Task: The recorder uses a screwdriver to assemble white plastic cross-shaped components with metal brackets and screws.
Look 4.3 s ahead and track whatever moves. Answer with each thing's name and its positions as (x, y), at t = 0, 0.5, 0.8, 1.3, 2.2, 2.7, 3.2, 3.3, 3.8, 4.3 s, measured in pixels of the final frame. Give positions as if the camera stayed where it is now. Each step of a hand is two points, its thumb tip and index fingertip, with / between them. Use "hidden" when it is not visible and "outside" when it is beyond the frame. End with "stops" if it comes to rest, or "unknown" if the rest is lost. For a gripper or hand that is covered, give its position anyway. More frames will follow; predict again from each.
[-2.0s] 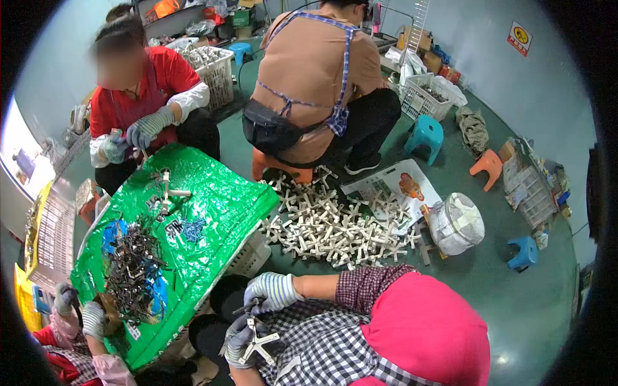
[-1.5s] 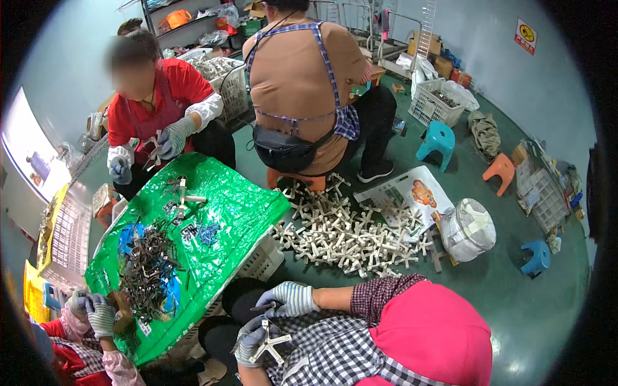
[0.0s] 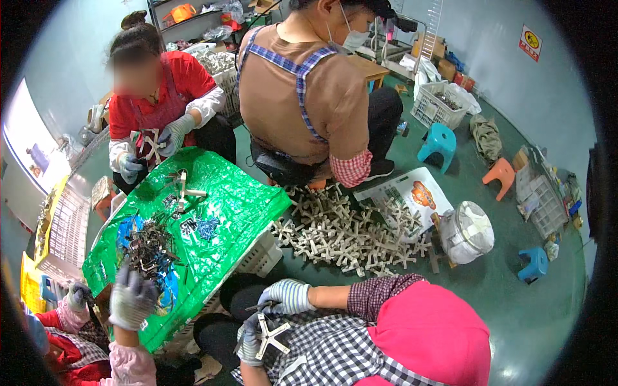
white plastic cross-shaped component: (267, 337) (269, 333) (268, 338) (265, 337) (264, 330) (284, 346) (285, 344) (285, 343) (282, 341) (272, 347)
red-handled screwdriver: (265, 306) (267, 300) (269, 296) (264, 298) (258, 290) (273, 310) (271, 306) (271, 306) (281, 292) (287, 293)
thin metal bracket: hidden hidden (274, 319) (269, 320) hidden hidden hidden hidden hidden (262, 329)
left hand: (246, 322)/(262, 313) (253, 319)/(258, 308) (258, 324)/(253, 312) (258, 323)/(251, 311) (275, 335)/(249, 306) (272, 331)/(273, 324) (276, 332)/(273, 322) (276, 331)/(273, 322) (276, 333)/(267, 328) (258, 337)/(256, 327)
right hand: (266, 310)/(262, 305) (264, 294)/(262, 291) (266, 314)/(261, 311) (262, 316)/(258, 311) (259, 311)/(262, 305) (274, 326)/(275, 319) (273, 326)/(275, 312) (274, 326)/(274, 311) (273, 299)/(266, 294) (298, 300)/(270, 287)

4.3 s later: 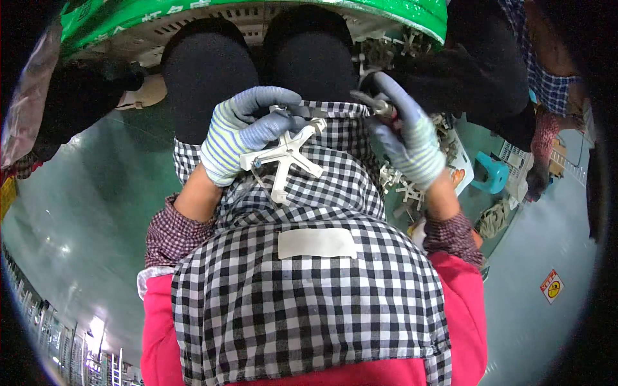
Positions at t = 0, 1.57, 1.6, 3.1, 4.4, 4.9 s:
white plastic cross-shaped component: (288, 152) (313, 172) (312, 169) (286, 158) (285, 153) (285, 161)
red-handled screwdriver: (381, 107) (402, 143) (404, 139) (379, 107) (363, 107) (370, 113)
thin metal bracket: (300, 112) (351, 131) (346, 128) hidden hidden hidden
left hand: (286, 118)/(292, 99) (326, 140)/(331, 130) (326, 139)/(332, 129) (295, 122)/(294, 116) (294, 119)/(293, 112) (285, 117)/(297, 102)
right hand: (376, 126)/(378, 78) (422, 162)/(418, 131) (424, 160)/(420, 129) (395, 127)/(379, 88) (386, 111)/(381, 94) (399, 127)/(388, 100)

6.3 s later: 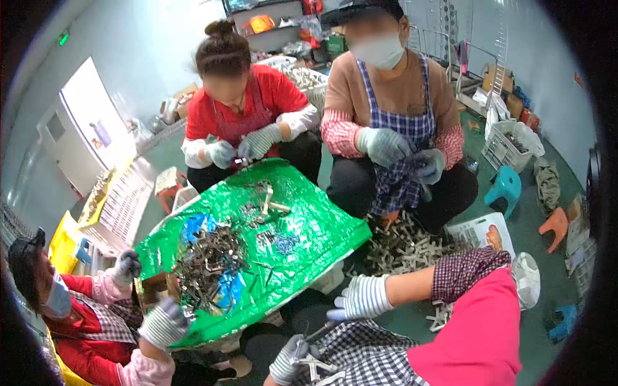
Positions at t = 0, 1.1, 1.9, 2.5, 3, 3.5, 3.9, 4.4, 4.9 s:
white plastic cross-shaped component: (313, 364) (309, 360) (304, 371) (310, 354) (284, 344) (291, 342) (304, 349) (305, 350) (312, 362)
red-handled screwdriver: (326, 326) hidden (318, 338) (293, 322) (281, 252) (281, 260) (297, 304) (299, 304) (308, 319)
thin metal bracket: hidden (304, 327) (284, 349) (268, 365) (256, 363) (257, 360) (276, 361) (278, 360) (301, 363)
thin metal bracket: hidden hidden hidden hidden hidden (284, 287) (307, 332) (312, 331) (323, 341)
left hand: (306, 344)/(306, 336) (306, 346)/(305, 335) (295, 357)/(292, 350) (306, 354)/(304, 335) (273, 340)/(284, 330) (281, 335)/(283, 322) (301, 339)/(297, 327) (303, 339)/(300, 328) (308, 369)/(311, 342)
right hand: (350, 313)/(336, 312) (358, 317)/(333, 314) (339, 337)/(327, 331) (298, 339)/(294, 329) (280, 262)/(287, 260) (282, 276)/(274, 274) (299, 326)/(295, 321) (303, 325)/(299, 322) (312, 338)/(309, 336)

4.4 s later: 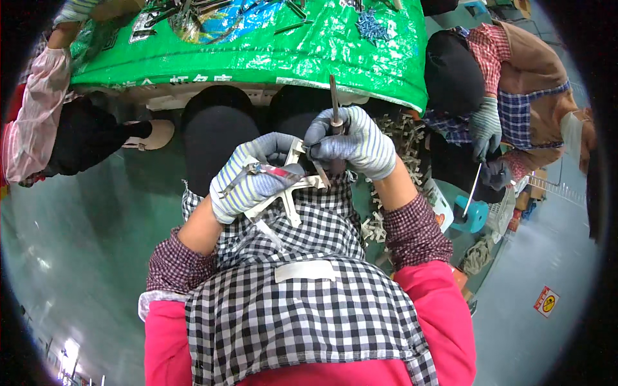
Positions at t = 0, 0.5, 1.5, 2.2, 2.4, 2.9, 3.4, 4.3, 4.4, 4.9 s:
white plastic cross-shaped component: (286, 190) (283, 212) (284, 213) (277, 202) (275, 204) (278, 205) (280, 217) (268, 208) (265, 208) hidden
red-handled screwdriver: (336, 121) (327, 149) (326, 156) (353, 159) (376, 160) (358, 172) (355, 186) (353, 199) (353, 198) (353, 192)
thin metal bracket: (236, 181) (266, 204) (287, 236) (250, 211) (252, 213) (264, 215) (281, 229) hidden hidden hidden
thin metal bracket: (320, 171) (320, 195) (312, 192) (298, 174) (299, 175) (303, 177) (303, 191) hidden hidden hidden
left hand: (300, 175)/(299, 149) (275, 223)/(296, 179) (298, 193)/(302, 174) (280, 169)/(288, 156) (280, 170)/(288, 157) (287, 173)/(292, 163) (293, 187)/(298, 179) (277, 179)/(283, 167) (272, 173)/(278, 166) (282, 176)/(293, 169)
right hand: (316, 153)/(311, 143) (312, 182)/(307, 172) (309, 180)/(312, 155) (335, 161)/(345, 134) (373, 181)/(378, 146) (396, 188)/(385, 157) (402, 197)/(383, 175) (377, 203)/(378, 189) (370, 208)/(371, 193) (356, 213)/(355, 191)

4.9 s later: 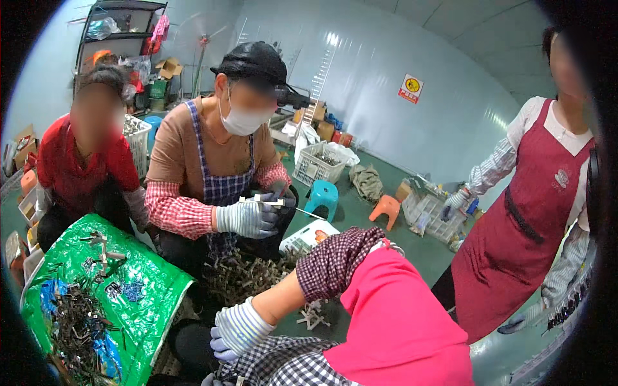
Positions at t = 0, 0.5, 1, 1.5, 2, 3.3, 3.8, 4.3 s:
left hand: (219, 382)/(218, 374) (223, 381)/(223, 372) (229, 384)/(227, 373) (229, 383)/(225, 372) (225, 382)/(219, 370) (225, 382)/(224, 373) (228, 385)/(227, 376) outside/(229, 377)

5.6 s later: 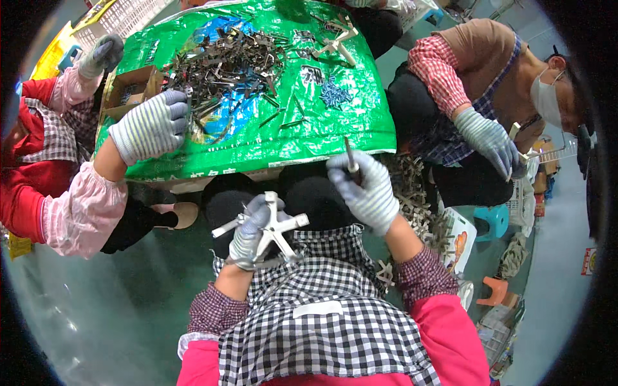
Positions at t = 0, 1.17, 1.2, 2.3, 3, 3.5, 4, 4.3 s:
white plastic cross-shaped component: (273, 229) (288, 235) (288, 234) (287, 230) (289, 229) (284, 236) (296, 233) (298, 232)
red-handled screwdriver: (353, 167) (359, 173) (357, 178) (320, 196) (323, 195) (320, 199) (334, 209) (331, 201)
left hand: (264, 206)/(275, 200) (282, 211)/(298, 211) (285, 212)/(299, 211) (281, 206)/(292, 207) (283, 204)/(295, 209) (279, 213)/(289, 210) (295, 208)/(311, 204) (299, 209)/(311, 205)
right hand: (337, 174)/(336, 164) (336, 180)/(333, 175) (337, 189)/(332, 183) (304, 204)/(298, 201) (307, 205)/(301, 203) (302, 205)/(298, 204) (321, 197)/(312, 196) (318, 201)/(314, 196)

